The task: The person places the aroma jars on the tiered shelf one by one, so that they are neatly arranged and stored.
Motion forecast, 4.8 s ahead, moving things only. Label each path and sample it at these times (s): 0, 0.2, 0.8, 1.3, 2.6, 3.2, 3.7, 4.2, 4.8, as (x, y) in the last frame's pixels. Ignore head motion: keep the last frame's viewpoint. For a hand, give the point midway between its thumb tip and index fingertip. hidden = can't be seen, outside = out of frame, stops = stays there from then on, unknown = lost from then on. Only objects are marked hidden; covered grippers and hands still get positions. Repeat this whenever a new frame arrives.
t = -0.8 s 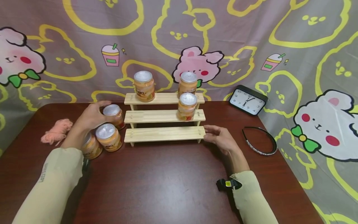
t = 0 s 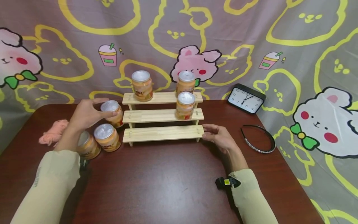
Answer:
orange aroma jar with silver lid: (112, 113) (112, 112) (111, 107) (123, 108) (141, 107) stops
left hand: (113, 107) (112, 105) (109, 98) (121, 98) (142, 100) (143, 99) (143, 100) (131, 99) (113, 106)

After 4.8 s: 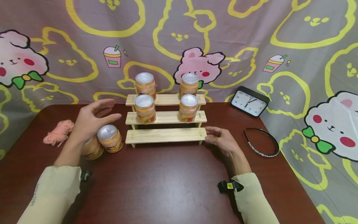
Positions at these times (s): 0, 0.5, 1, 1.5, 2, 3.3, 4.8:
orange aroma jar with silver lid: (110, 139) (110, 139) (110, 139) (109, 138) (110, 138) (126, 132) (165, 129)
left hand: (117, 107) (101, 113) (105, 125) (110, 133) (110, 133) (125, 125) (168, 125)

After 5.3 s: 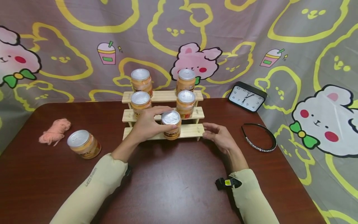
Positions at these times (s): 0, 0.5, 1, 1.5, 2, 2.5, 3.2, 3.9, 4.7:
orange aroma jar with silver lid: (171, 124) (177, 124) (182, 126) (185, 127) stops
left hand: (175, 119) (180, 120) (186, 122) (190, 123) (192, 123) (191, 122) (175, 121) (154, 123) (117, 120)

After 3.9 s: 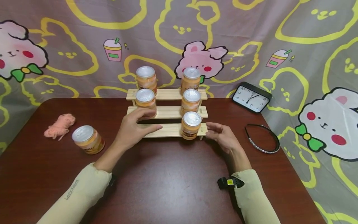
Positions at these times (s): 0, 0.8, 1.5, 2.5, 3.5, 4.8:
orange aroma jar with silver lid: (88, 139) (88, 139) (88, 139) (88, 140) (98, 135) (125, 126)
left hand: (158, 121) (121, 116) (98, 121) (87, 134) (93, 128) (122, 120)

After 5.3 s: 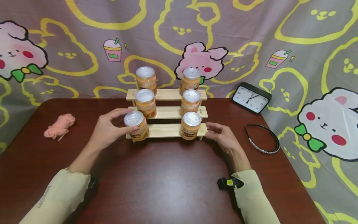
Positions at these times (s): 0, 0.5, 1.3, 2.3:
orange aroma jar with silver lid: (136, 126) (143, 126) (148, 126) (148, 126)
left hand: (135, 120) (142, 120) (148, 122) (148, 122)

